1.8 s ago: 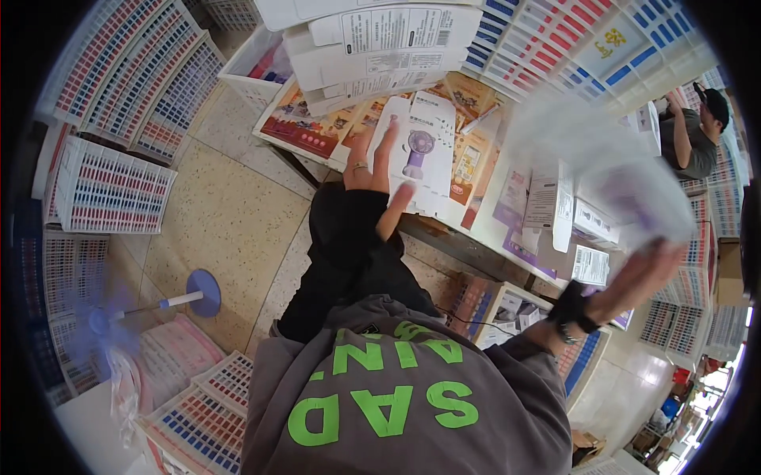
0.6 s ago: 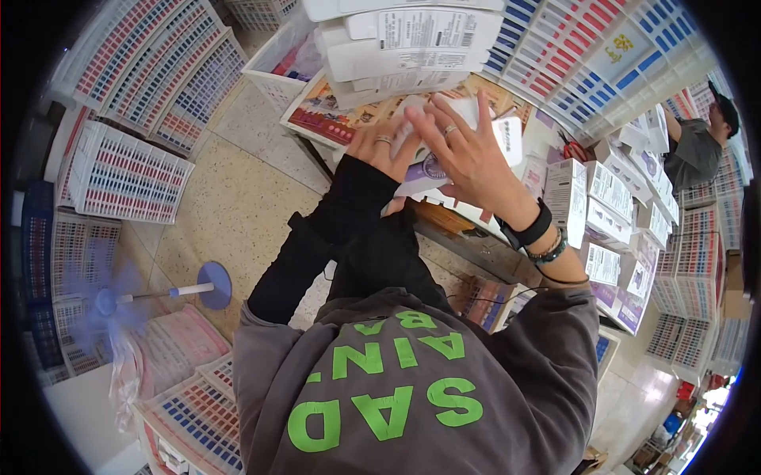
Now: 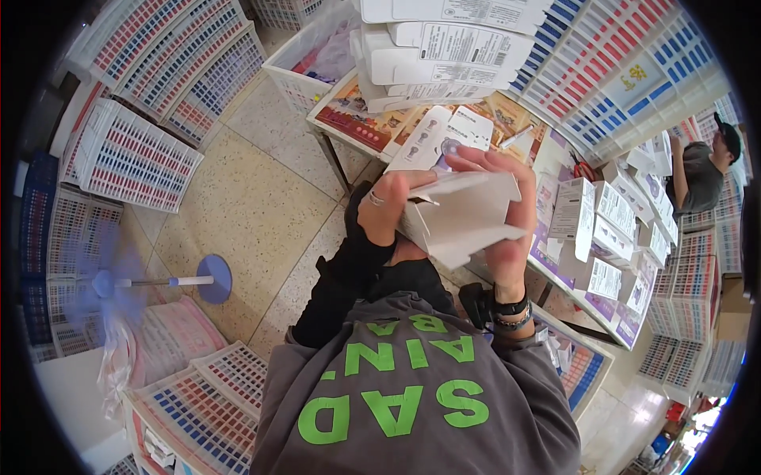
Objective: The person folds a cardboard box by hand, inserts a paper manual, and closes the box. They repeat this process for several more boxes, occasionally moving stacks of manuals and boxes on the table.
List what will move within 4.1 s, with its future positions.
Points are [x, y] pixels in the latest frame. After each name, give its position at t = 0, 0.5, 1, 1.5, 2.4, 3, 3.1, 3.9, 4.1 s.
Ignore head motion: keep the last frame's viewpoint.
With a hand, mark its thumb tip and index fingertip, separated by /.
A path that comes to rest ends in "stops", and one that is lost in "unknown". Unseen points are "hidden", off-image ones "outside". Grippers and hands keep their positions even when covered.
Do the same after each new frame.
white and purple fan box: [461, 214] [442, 225] [445, 209] [494, 203] [673, 172] [659, 208] stops
white and purple fan box: [440, 140] [440, 140] [440, 140] [440, 140] [444, 145] [457, 143] [458, 131] [466, 214] [468, 224]
left hand: [438, 225]/[367, 156] [412, 269]/[416, 215] [434, 260]/[400, 191] [457, 261]/[438, 190] [433, 182]/[410, 120] [432, 180]/[449, 120] [452, 188]/[441, 117] [448, 247]/[443, 212] [451, 260]/[445, 217]
right hand: [467, 244]/[490, 162] [478, 220]/[487, 159] [465, 218]/[466, 193] [478, 241]/[484, 186] [676, 172]/[671, 168] [468, 185]/[480, 130] [463, 182]/[493, 134] [500, 208]/[497, 159] [491, 214]/[499, 159]

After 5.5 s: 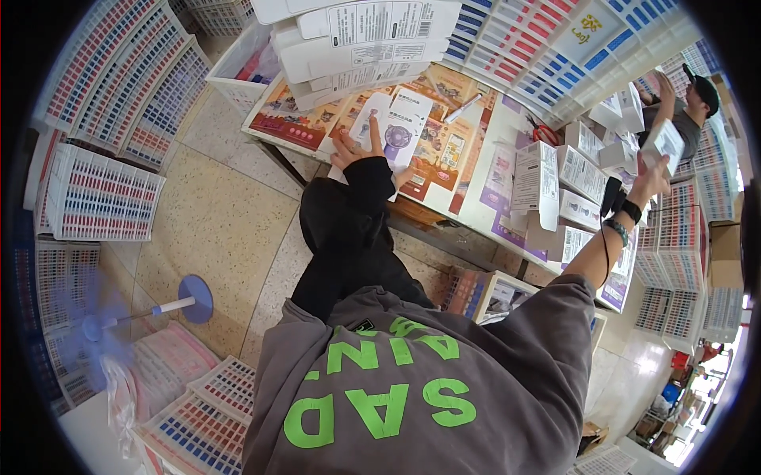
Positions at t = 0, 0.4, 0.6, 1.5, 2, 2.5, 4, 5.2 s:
white and purple fan box: [661, 148] [635, 131] hidden hidden hidden hidden hidden hidden
white and purple fan box: [392, 127] [395, 132] [409, 150] [380, 214] [364, 225] [366, 213] [628, 113] hidden
white and purple fan box: [536, 182] [536, 182] [536, 182] [536, 182] [536, 182] [536, 182] [545, 181] [580, 197]
white and purple fan box: [573, 245] [573, 245] [573, 245] [573, 245] [573, 245] [573, 245] [573, 245] [592, 256]
left hand: [407, 176]/[373, 118] [377, 182]/[360, 111] [378, 193]/[384, 124] [375, 239]/[339, 235] [377, 248]/[349, 218] [375, 257]/[322, 193] [536, 229]/[528, 157] [568, 234]/[562, 172]
right hand: [669, 159]/[662, 157] [622, 127]/[635, 125] [461, 161]/[451, 102] [377, 220]/[379, 154] [371, 213]/[370, 166] [383, 204]/[366, 168] [656, 128]/[644, 136] [627, 249]/[629, 242]

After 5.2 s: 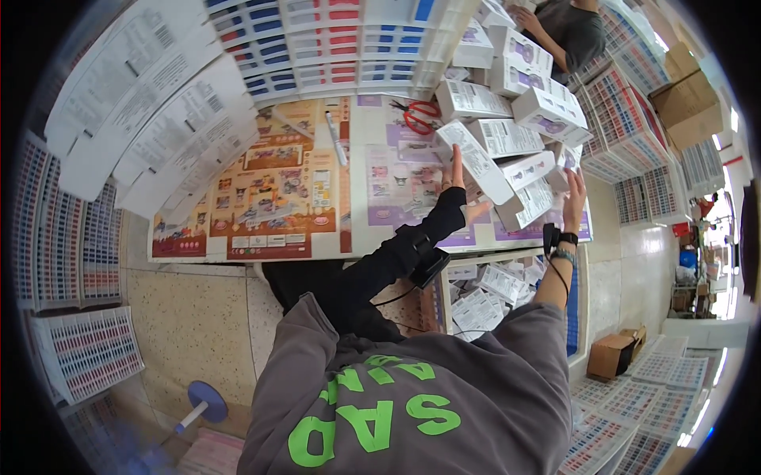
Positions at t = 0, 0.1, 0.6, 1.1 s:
white and purple fan box: [476, 163] [472, 163] [460, 175] [460, 175]
silver utility knife: [337, 138] [337, 138] [337, 138] [356, 98]
left hand: [485, 203]/[448, 144] [480, 203]/[441, 143] [331, 226]/[318, 182] [274, 218]/[276, 191]
right hand: [565, 175]/[565, 167] [562, 183]/[566, 173] [469, 167]/[476, 153] [349, 118]/[360, 113]

